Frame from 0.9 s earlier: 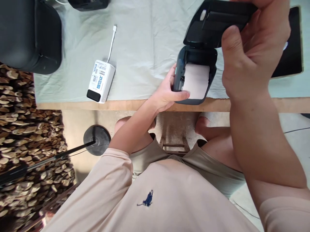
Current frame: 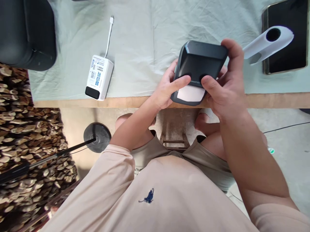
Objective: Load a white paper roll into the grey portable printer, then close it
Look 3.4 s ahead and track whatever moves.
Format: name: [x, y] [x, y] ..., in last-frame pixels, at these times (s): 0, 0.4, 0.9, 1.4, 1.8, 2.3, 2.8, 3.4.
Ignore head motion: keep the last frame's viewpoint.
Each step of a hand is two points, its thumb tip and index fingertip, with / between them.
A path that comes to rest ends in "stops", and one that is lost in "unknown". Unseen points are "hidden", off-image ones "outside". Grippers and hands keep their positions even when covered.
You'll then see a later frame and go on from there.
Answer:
white paper roll: [191, 93] [192, 89] [191, 89] [201, 69] [200, 74] [253, 41] [238, 72] [229, 66]
left hand: [192, 69]/[191, 64] [174, 60]/[189, 53] [175, 65]/[180, 68] [185, 65]/[192, 64] [189, 68]/[193, 66] [178, 65]/[191, 65] [173, 65]/[185, 57] [178, 64]/[192, 61]
right hand: [200, 87]/[220, 45] [204, 73]/[216, 38] [202, 90]/[219, 36] [264, 29]/[230, 59] [203, 74]/[199, 59] [255, 43]/[252, 29] [214, 77]/[224, 73] [212, 81]/[228, 57]

